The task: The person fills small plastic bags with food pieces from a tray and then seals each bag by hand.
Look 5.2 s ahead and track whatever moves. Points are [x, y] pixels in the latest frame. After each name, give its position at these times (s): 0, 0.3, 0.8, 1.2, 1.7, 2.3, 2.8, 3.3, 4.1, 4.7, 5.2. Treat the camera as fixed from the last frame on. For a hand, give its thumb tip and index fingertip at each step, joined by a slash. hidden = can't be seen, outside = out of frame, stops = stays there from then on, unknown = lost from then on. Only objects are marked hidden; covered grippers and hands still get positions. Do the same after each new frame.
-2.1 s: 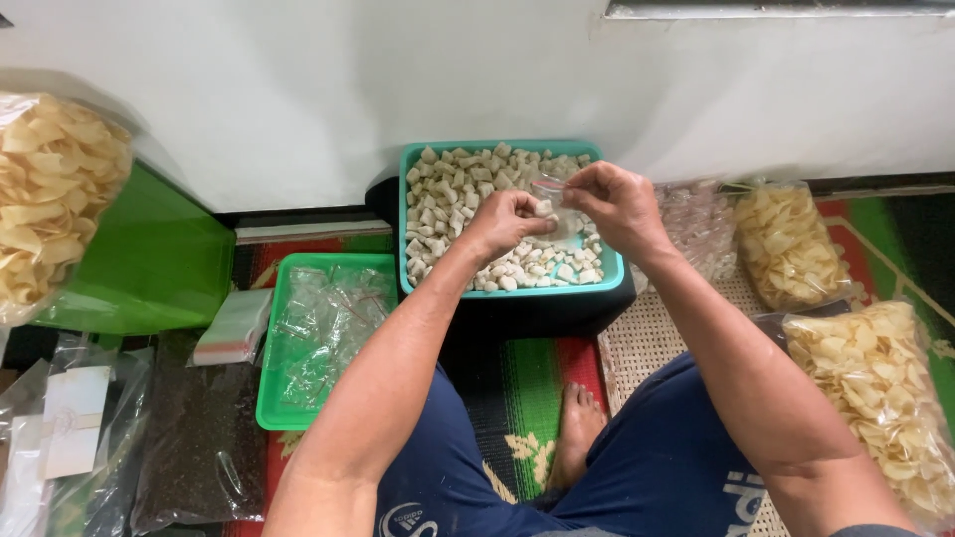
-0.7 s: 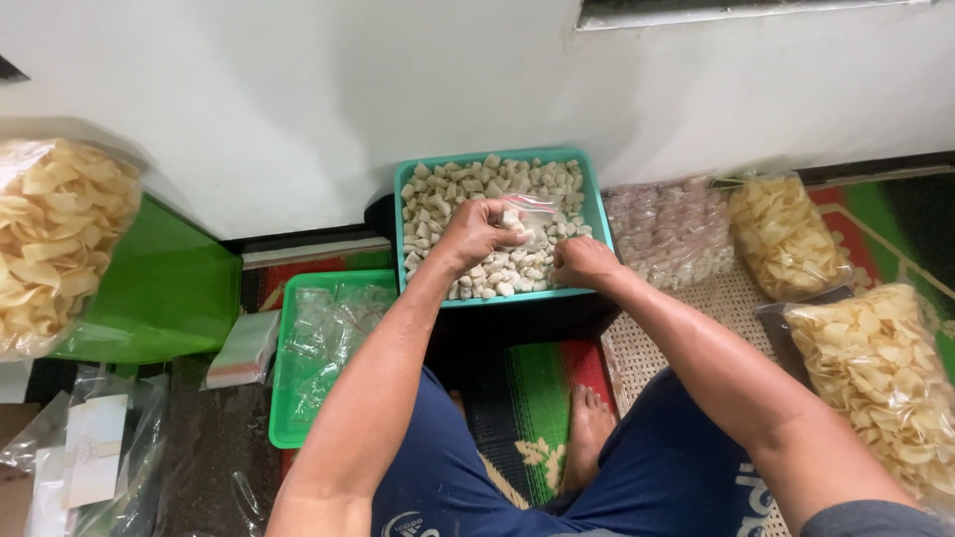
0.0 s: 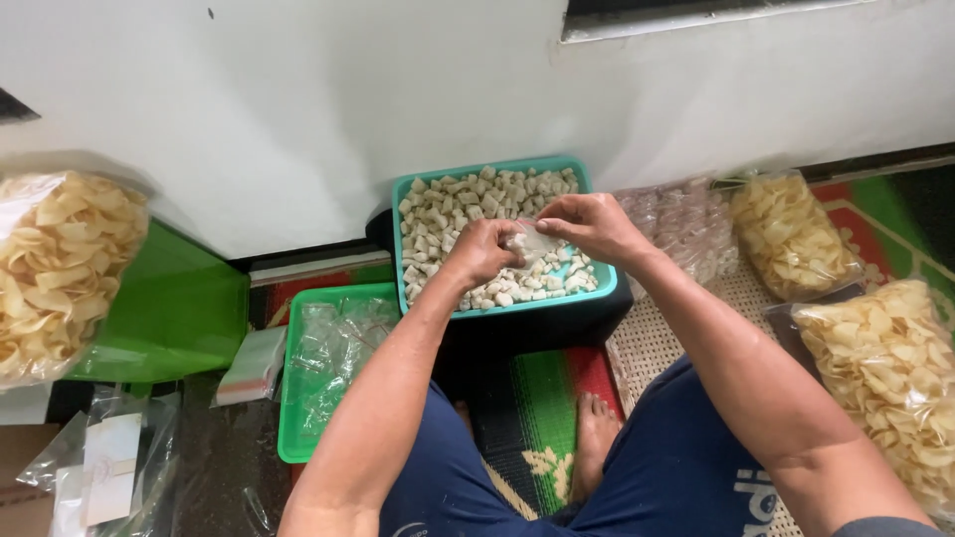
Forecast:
small clear zip bag: [531, 243] [532, 245] [529, 260] [529, 259] [525, 257] [521, 263] [517, 264] [515, 261] [510, 255] [512, 258] [513, 263]
left hand: [527, 266]/[530, 240] [528, 268]/[532, 243] [536, 237]/[528, 232] [517, 239]/[524, 236] [508, 238]/[513, 235] [513, 238]/[521, 235] [508, 241]/[522, 237] [505, 237]/[518, 231] [492, 238]/[504, 230] [495, 239]/[505, 232] [505, 238]/[516, 236]
right hand: [538, 227]/[539, 220] [546, 231]/[542, 225] [534, 242]/[538, 228] [537, 233]/[537, 230] [555, 283]/[559, 270] [527, 248]/[522, 238] [530, 256]/[522, 250] [534, 258]/[522, 255] [551, 285]/[551, 271] [544, 258]/[551, 248] [520, 249]/[522, 241]

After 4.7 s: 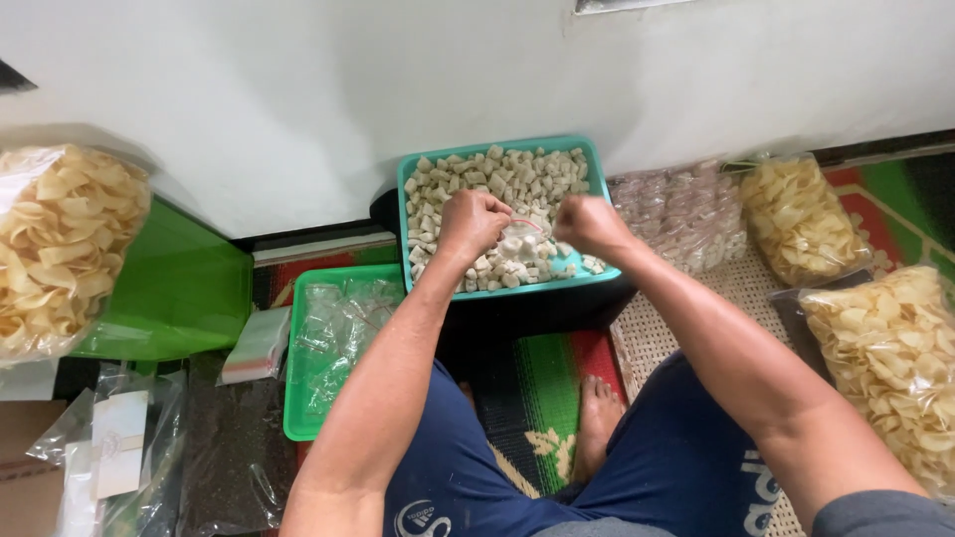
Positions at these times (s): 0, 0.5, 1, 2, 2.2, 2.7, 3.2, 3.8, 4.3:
small clear zip bag: [519, 239] [521, 243] [516, 237] [544, 208] [545, 201] [540, 201] [514, 227] [523, 233] [539, 226]
left hand: [503, 219]/[513, 213] [513, 218]/[524, 216] [516, 218]/[519, 211] [543, 207]/[533, 219] [550, 218]/[537, 215] [537, 234]/[529, 207] [524, 201]/[522, 200] [534, 201]/[527, 190] [537, 193]/[526, 171]
right hand: [551, 240]/[558, 230] [529, 229]/[531, 221] [527, 232]/[523, 225] [546, 192]/[553, 185] [547, 190]/[553, 165] [548, 173]/[550, 176] [532, 213]/[531, 211] [555, 220]/[542, 200] [555, 203]/[553, 186]

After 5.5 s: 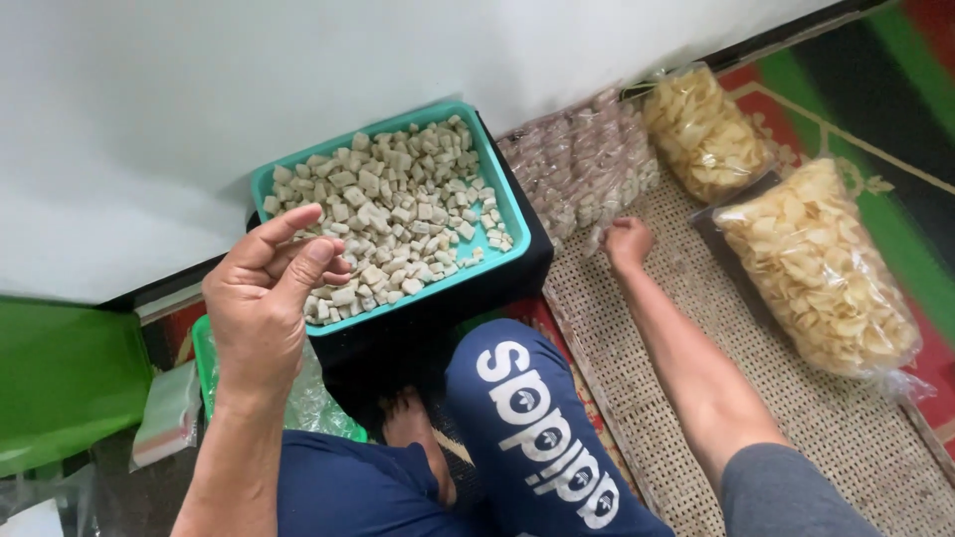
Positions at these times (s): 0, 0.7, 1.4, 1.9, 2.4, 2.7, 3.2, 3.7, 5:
small clear zip bag: [600, 239] [568, 233] hidden hidden hidden hidden hidden hidden hidden
small clear zip bag: hidden hidden hidden hidden hidden hidden [255, 423] [241, 352] [370, 197]
left hand: [327, 244]/[314, 211] [330, 231]/[320, 194] [132, 222]/[182, 204] [332, 407]/[344, 406] [333, 443]/[315, 432] [284, 426]/[241, 427] [269, 419]/[241, 428] [206, 368]/[215, 358] [341, 194]/[341, 195]
right hand: [610, 227]/[616, 220] [563, 233]/[568, 235] [594, 207]/[601, 200] [451, 234]/[450, 216] [373, 332]/[367, 312] [397, 304]/[388, 288] [416, 286]/[414, 271] [351, 293]/[340, 267] [394, 179]/[393, 143]

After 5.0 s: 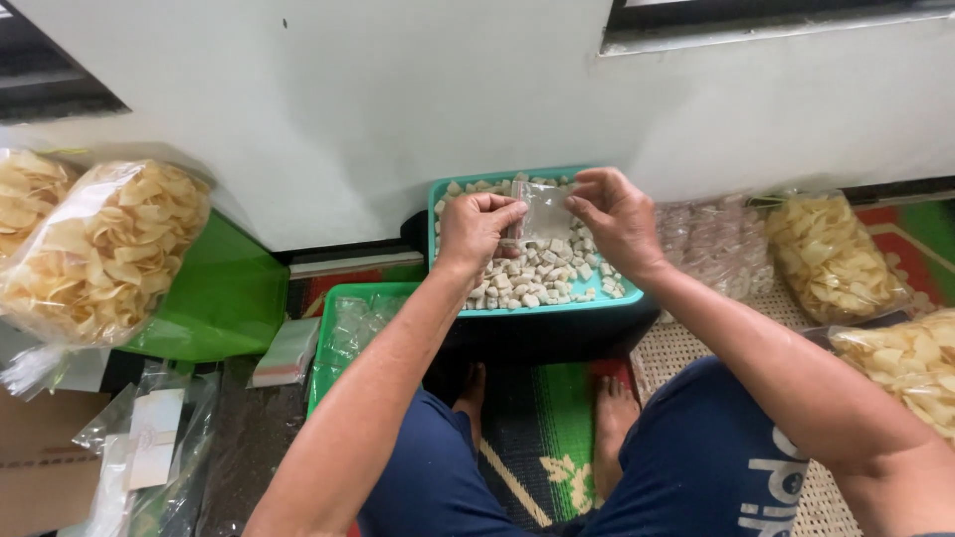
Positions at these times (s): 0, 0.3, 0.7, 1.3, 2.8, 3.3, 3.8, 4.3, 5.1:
small clear zip bag: [543, 210] [547, 201] [541, 201] [547, 209] [548, 242] [549, 240] [545, 247] [548, 247] [548, 239]
left hand: [527, 201]/[522, 204] [534, 201]/[536, 201] [538, 200]/[542, 198] [542, 214]/[542, 207] [523, 225]/[528, 234] [528, 227]/[536, 233] [531, 227]/[542, 231] [531, 226]/[538, 229] [526, 224]/[533, 233]
right hand: [566, 202]/[574, 176] [535, 220]/[542, 204] [547, 206]/[549, 193] [559, 214]/[556, 208] [562, 294]/[563, 288] [551, 225]/[549, 205] [550, 251]/[547, 243] [553, 255]/[536, 243] [568, 289]/[567, 271]

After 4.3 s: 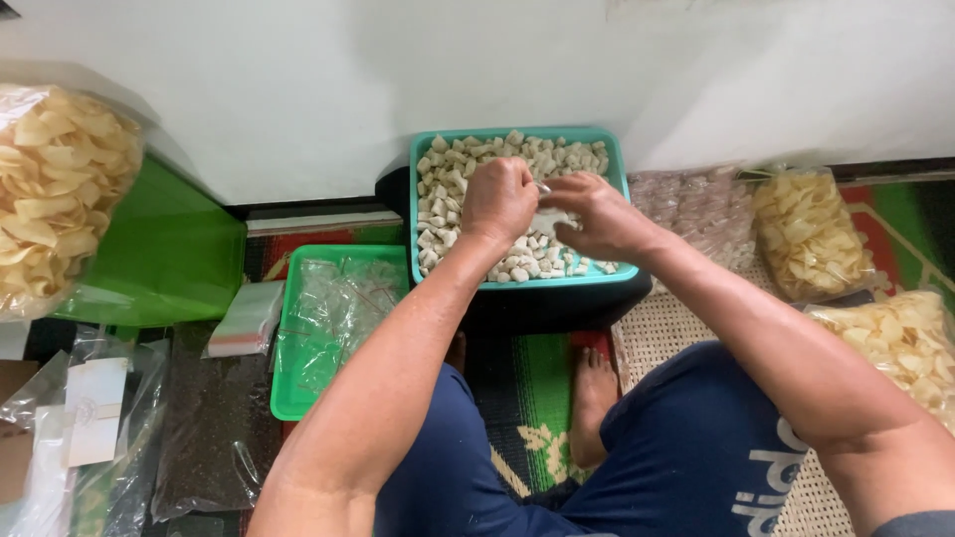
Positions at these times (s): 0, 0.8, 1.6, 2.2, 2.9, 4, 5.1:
left hand: [531, 194]/[538, 197] [525, 190]/[532, 201] [531, 200]/[540, 215] [534, 203]/[546, 213] [535, 204]/[547, 217] [523, 201]/[537, 210] [524, 200]/[535, 210]
right hand: [555, 227]/[536, 213] [558, 260]/[558, 241] [570, 220]/[564, 206] [567, 207]/[556, 195] [559, 214]/[554, 215] [571, 237]/[568, 230] [578, 202]/[572, 192]

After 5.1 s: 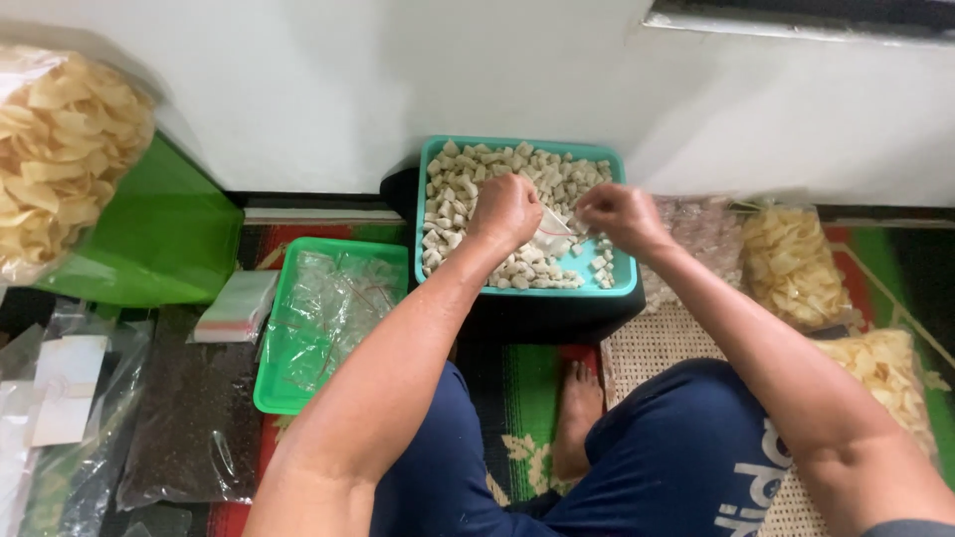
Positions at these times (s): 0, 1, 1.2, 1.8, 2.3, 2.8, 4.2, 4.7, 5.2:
small clear zip bag: [552, 231] [557, 236] [554, 236] [552, 215] [542, 222] [549, 232] [553, 201] [559, 190] [559, 186]
left hand: [529, 212]/[539, 224] [538, 214]/[550, 227] [537, 214]/[550, 223] [531, 191]/[540, 196] [522, 201]/[533, 211] [532, 209]/[545, 219] [563, 197]/[548, 196] [558, 216]/[543, 194] [548, 219]/[538, 197]
right hand: [581, 219]/[575, 209] [556, 218]/[552, 205] [557, 222]/[550, 214] [563, 278]/[569, 264] [573, 264]/[569, 251] [554, 222]/[547, 209] [573, 196]/[576, 191] [584, 189]/[588, 179] [577, 183]/[583, 175]

